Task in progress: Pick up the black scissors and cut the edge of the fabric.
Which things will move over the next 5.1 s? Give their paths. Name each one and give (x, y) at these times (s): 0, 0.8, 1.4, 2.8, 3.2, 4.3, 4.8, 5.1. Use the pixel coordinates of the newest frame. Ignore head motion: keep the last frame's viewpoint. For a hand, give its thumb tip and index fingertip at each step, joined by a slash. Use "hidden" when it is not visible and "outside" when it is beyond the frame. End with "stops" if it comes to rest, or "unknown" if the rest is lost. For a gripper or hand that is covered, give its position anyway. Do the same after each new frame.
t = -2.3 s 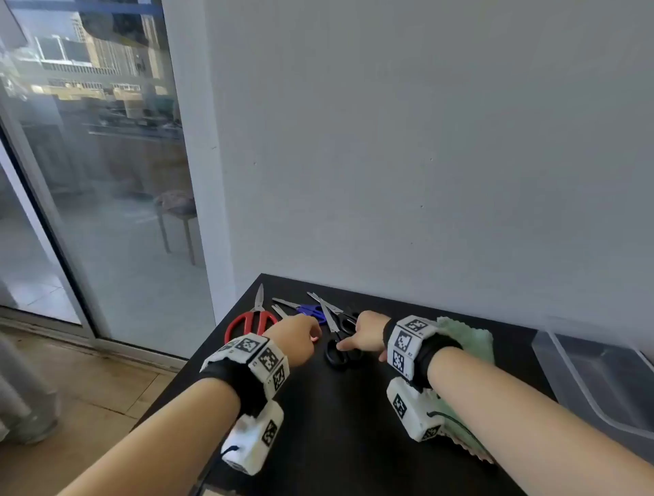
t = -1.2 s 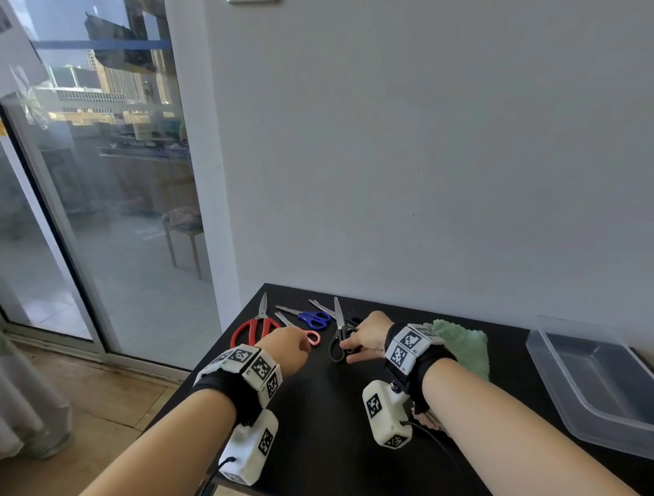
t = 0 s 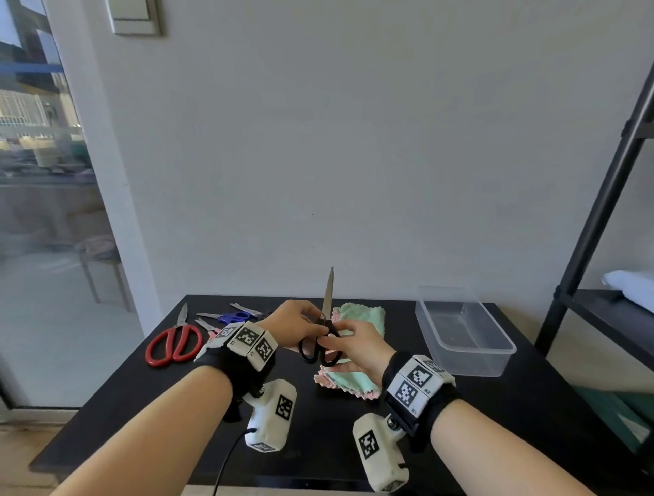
black-handled scissors: (326, 318) (326, 309) (329, 309) (296, 319) (306, 316) (319, 290) (315, 292) (306, 300)
green and pink cloth: (355, 348) (355, 348) (355, 348) (355, 348) (355, 340) (338, 331) (339, 326) (332, 327)
left hand: (326, 328)/(323, 322) (325, 315)/(323, 313) (333, 316)/(327, 312) (295, 316)/(295, 322) (306, 314)/(306, 319) (321, 291)/(320, 297) (316, 291)/(311, 298) (306, 299)/(305, 307)
right hand: (318, 341)/(322, 330) (318, 324)/(322, 320) (325, 328)/(321, 319) (326, 384)/(338, 381) (335, 360)/(344, 368) (327, 304)/(334, 302) (330, 299)/(329, 297) (336, 295)/(337, 298)

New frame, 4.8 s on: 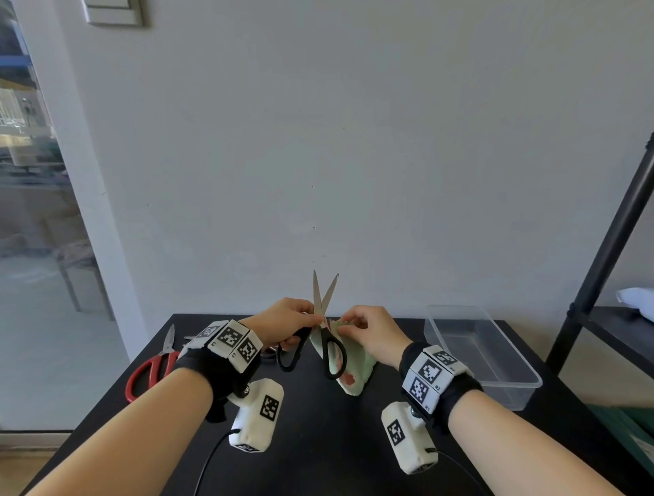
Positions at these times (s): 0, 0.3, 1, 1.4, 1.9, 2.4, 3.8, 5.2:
black-handled scissors: (320, 319) (310, 329) (301, 302) (316, 314) (322, 336) (325, 345) (322, 336) (326, 332)
green and pink cloth: (348, 360) (340, 361) (349, 339) (334, 374) (329, 394) (327, 400) (323, 394) (370, 400)
left hand: (322, 318)/(316, 327) (311, 327)/(309, 337) (302, 298)/(298, 308) (323, 315)/(311, 327) (329, 337)/(318, 348) (330, 348)/(317, 362) (323, 337)/(318, 343) (329, 331)/(318, 343)
right hand: (337, 326)/(336, 324) (343, 321)/(344, 324) (397, 282)/(400, 286) (361, 286)/(358, 295) (348, 320)/(337, 329) (341, 344)/(330, 345) (339, 327)/(341, 324) (339, 328)/(342, 336)

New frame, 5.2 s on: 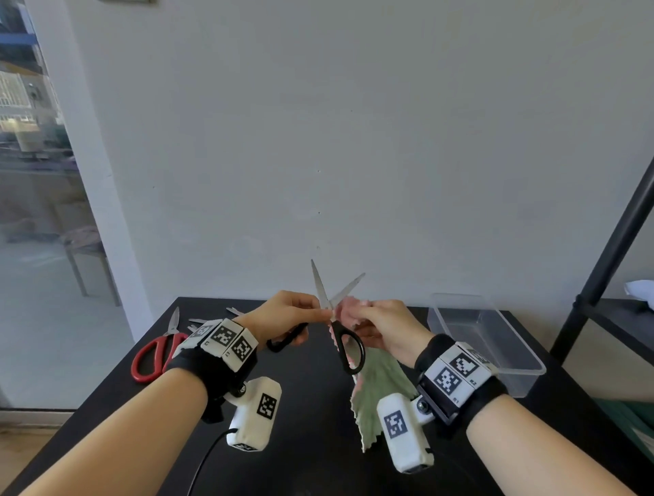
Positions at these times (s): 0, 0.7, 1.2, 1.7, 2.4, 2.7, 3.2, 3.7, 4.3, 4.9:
black-handled scissors: (330, 314) (323, 316) (324, 319) (324, 319) (322, 323) stops
green and pink cloth: (373, 378) (364, 376) (364, 383) (361, 380) (361, 378) (360, 377) (358, 376) (360, 369) (362, 362) (363, 359)
left hand: (333, 313)/(322, 325) (326, 316)/(320, 326) (326, 319)/(320, 328) (329, 322)/(323, 332) (325, 324)/(321, 336) (324, 327)/(321, 338) (324, 325)/(318, 338) (323, 325)/(315, 342) (327, 326)/(324, 338) (326, 328)/(323, 339)
right hand: (343, 311)/(346, 318) (356, 305)/(339, 325) (329, 320)/(320, 314) (336, 307)/(326, 307) (336, 305)/(330, 313) (330, 311)/(328, 314) (327, 308)/(326, 313) (341, 299)/(336, 309) (348, 298)/(342, 309) (356, 298)/(349, 302)

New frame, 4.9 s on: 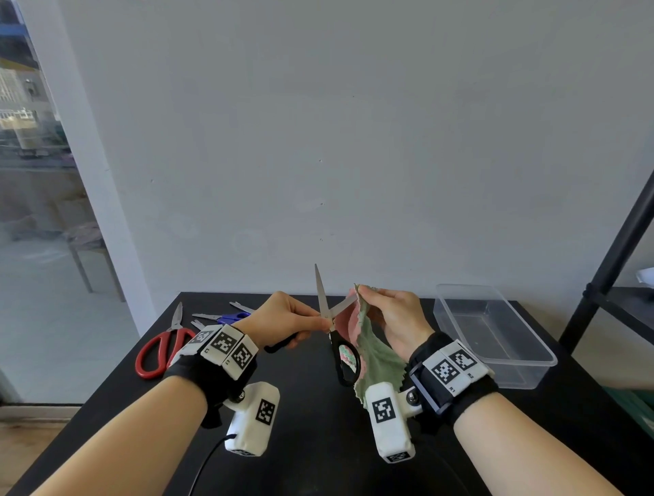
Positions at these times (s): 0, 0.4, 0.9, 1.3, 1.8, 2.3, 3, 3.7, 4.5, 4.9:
left hand: (331, 322)/(328, 333) (335, 320)/(334, 330) (322, 318)/(324, 328) (326, 311)/(322, 328) (326, 313)/(324, 328) (326, 313)/(322, 327) (334, 316)/(324, 334) (337, 319)/(316, 339) (339, 327)/(332, 347) (346, 323)/(347, 336)
right hand: (361, 291)/(354, 294) (366, 288)/(359, 292) (376, 287)/(369, 289) (340, 297)/(333, 306) (348, 291)/(344, 297) (330, 311)/(323, 305) (340, 294)/(369, 286) (339, 303)/(370, 292) (339, 314)/(331, 306) (342, 312)/(340, 301)

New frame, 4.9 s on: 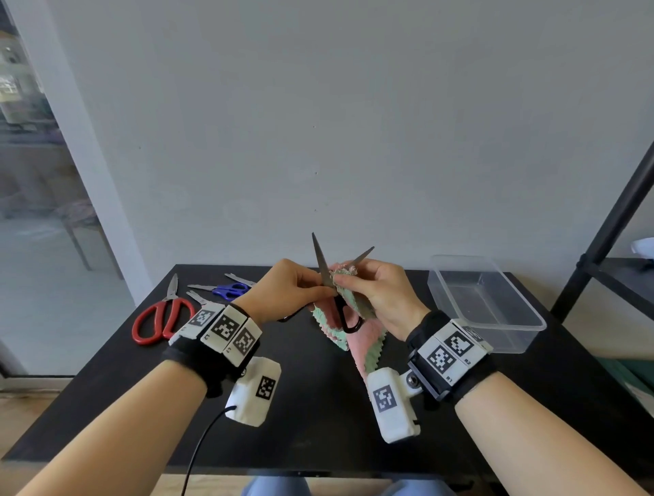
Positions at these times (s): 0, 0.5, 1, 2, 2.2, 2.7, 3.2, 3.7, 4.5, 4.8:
black-handled scissors: (330, 288) (328, 266) (322, 275) (324, 274) (327, 269) (323, 272) (324, 276) stops
green and pink cloth: (356, 326) (351, 303) (351, 314) (348, 313) (350, 312) (351, 311) stops
left hand: (339, 288)/(339, 299) (336, 272)/(319, 290) (328, 279)/(321, 291) (328, 280)/(318, 293) (331, 276)/(317, 288) (328, 277)/(322, 286) (330, 279)/(323, 291) (331, 281)/(322, 294) (326, 284)/(318, 296) (326, 282)/(318, 295)
right hand: (335, 278)/(332, 267) (335, 257)/(361, 245) (320, 268)/(345, 266) (325, 274)/(338, 266) (331, 266)/(356, 258) (344, 259)/(371, 249) (351, 258)/(376, 251) (355, 260)/(375, 253) stops

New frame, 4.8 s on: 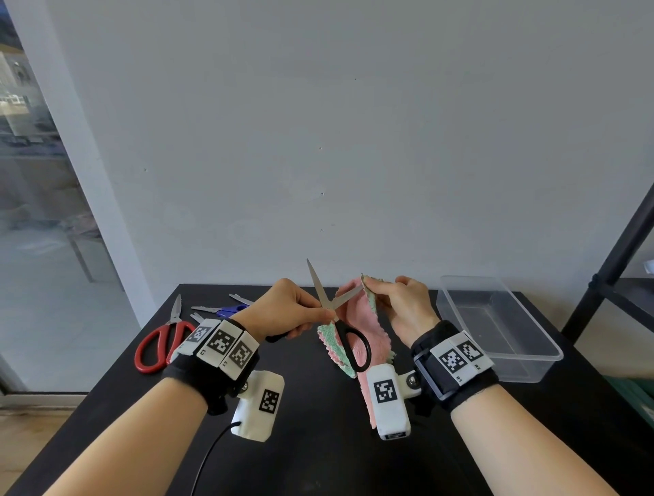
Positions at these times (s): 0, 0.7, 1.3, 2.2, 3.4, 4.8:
black-handled scissors: (331, 310) (314, 304) (313, 288) (326, 296) (334, 295) (300, 321)
left hand: (335, 311)/(326, 324) (318, 306)/(309, 321) (319, 292)/(310, 306) (331, 298)/(309, 317) (331, 306)/(327, 330) (307, 318)/(302, 327)
right hand: (364, 284)/(381, 281) (371, 279)/(380, 275) (356, 277)/(364, 276) (356, 280)/(368, 281) (355, 271)/(379, 268) (357, 276)/(367, 270)

